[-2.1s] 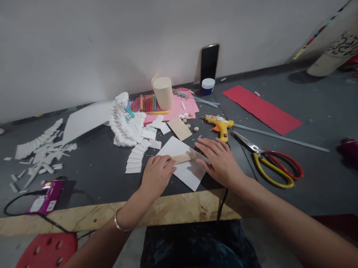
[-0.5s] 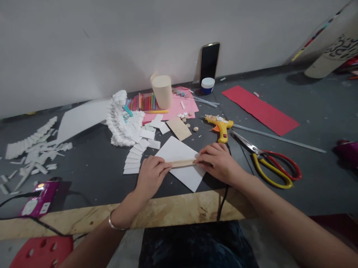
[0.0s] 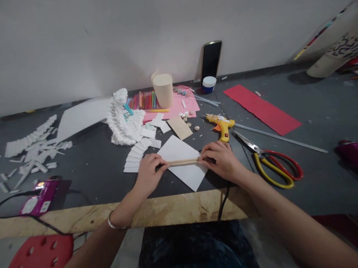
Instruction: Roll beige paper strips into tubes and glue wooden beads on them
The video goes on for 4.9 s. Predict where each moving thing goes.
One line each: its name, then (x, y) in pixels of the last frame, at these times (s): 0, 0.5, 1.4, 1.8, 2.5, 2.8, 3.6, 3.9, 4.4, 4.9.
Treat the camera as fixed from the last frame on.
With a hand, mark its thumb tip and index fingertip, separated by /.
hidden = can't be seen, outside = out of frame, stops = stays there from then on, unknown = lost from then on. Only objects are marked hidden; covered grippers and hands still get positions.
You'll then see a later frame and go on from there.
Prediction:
left hand: (167, 164)/(167, 165) (167, 163)/(166, 165) (168, 166)/(165, 168) (168, 166)/(167, 165) (171, 171)/(181, 166) (180, 169)/(180, 167) (180, 164)/(177, 165) (178, 164)/(175, 166) (177, 164)/(175, 165) (176, 162)/(172, 165)
right hand: (200, 160)/(201, 162) (201, 160)/(202, 161) (202, 160)/(204, 162) (202, 160)/(202, 160) (201, 162)/(191, 164) (200, 163)/(191, 164) (194, 161)/(192, 163) (194, 162)/(195, 163) (195, 160)/(197, 162) (194, 160)/(200, 162)

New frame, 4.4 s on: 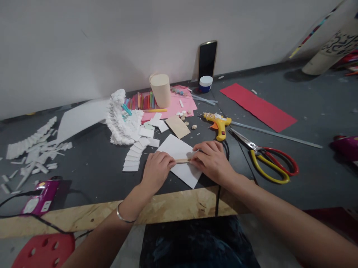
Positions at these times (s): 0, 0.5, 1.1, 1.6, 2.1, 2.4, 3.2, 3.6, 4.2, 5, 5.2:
beige paper strip: (181, 161) (181, 160) (182, 160) (182, 159) (189, 156) (191, 156) (189, 155) (189, 154) (190, 155) (192, 153) (193, 154)
left hand: (175, 162)/(173, 163) (174, 161)/(170, 164) (175, 159)/(171, 160) (177, 160)/(179, 157) (189, 159)/(190, 156) (189, 158)/(190, 158) (186, 154)/(186, 158) (186, 155)/(187, 158) stops
right hand: (192, 158)/(194, 160) (192, 158)/(197, 160) (192, 159)/(193, 158) (193, 160)/(193, 162) (193, 157)/(195, 160) (194, 157)/(195, 159) (195, 156)/(199, 156) (197, 152)/(198, 149) (196, 155)/(198, 156) (197, 153)/(203, 149) (198, 152)/(200, 148)

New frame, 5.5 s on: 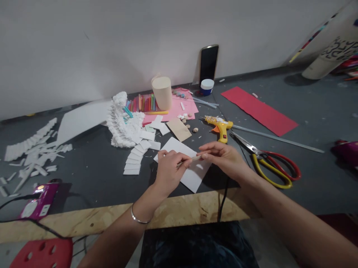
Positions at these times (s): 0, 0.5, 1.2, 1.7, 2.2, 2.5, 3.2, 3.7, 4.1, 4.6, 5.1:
beige paper strip: (195, 159) (195, 161) (192, 161) (190, 163) (188, 164) (188, 164) (189, 163) (189, 159) (189, 158) (187, 160) (182, 157)
left hand: (192, 160)/(191, 164) (194, 161)/(193, 164) (192, 163)/(189, 156) (183, 165)/(184, 165) (182, 165)/(180, 167) (182, 163)/(178, 166) (181, 163)/(186, 160) (185, 165)/(183, 157) (181, 159)/(180, 160) (179, 159)/(182, 156) (174, 159)/(177, 159)
right hand: (201, 155)/(199, 150) (196, 161)/(195, 162) (198, 160)/(195, 160) (196, 161)/(194, 162) (196, 163)/(198, 164) (195, 164)/(198, 164) (196, 162)/(196, 164) (199, 158)/(198, 161) (198, 159)/(198, 161) (197, 162)/(197, 164) (193, 157)/(189, 158)

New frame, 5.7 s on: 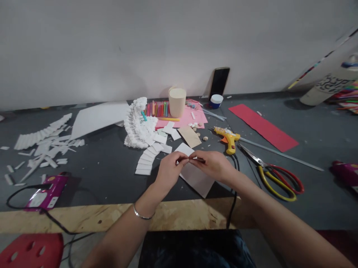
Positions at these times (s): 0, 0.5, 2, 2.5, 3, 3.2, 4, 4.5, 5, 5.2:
left hand: (186, 160)/(189, 160) (187, 157)/(186, 156) (194, 161)/(189, 163) (192, 157)/(190, 158) (190, 157)/(189, 157) (190, 157)/(189, 156) (191, 157)/(190, 159) (193, 159)/(191, 160) stops

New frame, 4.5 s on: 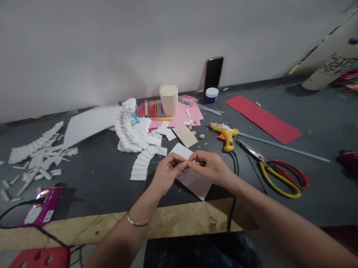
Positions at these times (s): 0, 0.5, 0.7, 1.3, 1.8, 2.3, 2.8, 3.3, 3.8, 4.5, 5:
left hand: (188, 163)/(186, 163) (187, 166)/(190, 163) (187, 164)/(190, 163) (189, 165)/(189, 161) (189, 165)/(189, 161) (189, 168)/(190, 163) (191, 167)/(189, 164) (188, 169)/(188, 165) (190, 171)/(189, 166) (189, 169)/(191, 161) (188, 167)/(187, 163)

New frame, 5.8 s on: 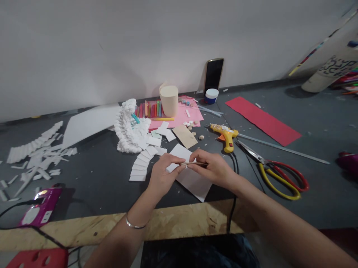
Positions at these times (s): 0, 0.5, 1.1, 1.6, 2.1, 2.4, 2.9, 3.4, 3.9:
right hand: (189, 166)/(192, 164) (188, 167)/(186, 158) (189, 162)/(184, 165) (189, 165)/(186, 167) (189, 163)/(187, 166) (187, 166)/(185, 165) (188, 165)/(189, 166) (187, 165)/(190, 168) (189, 163)/(188, 165)

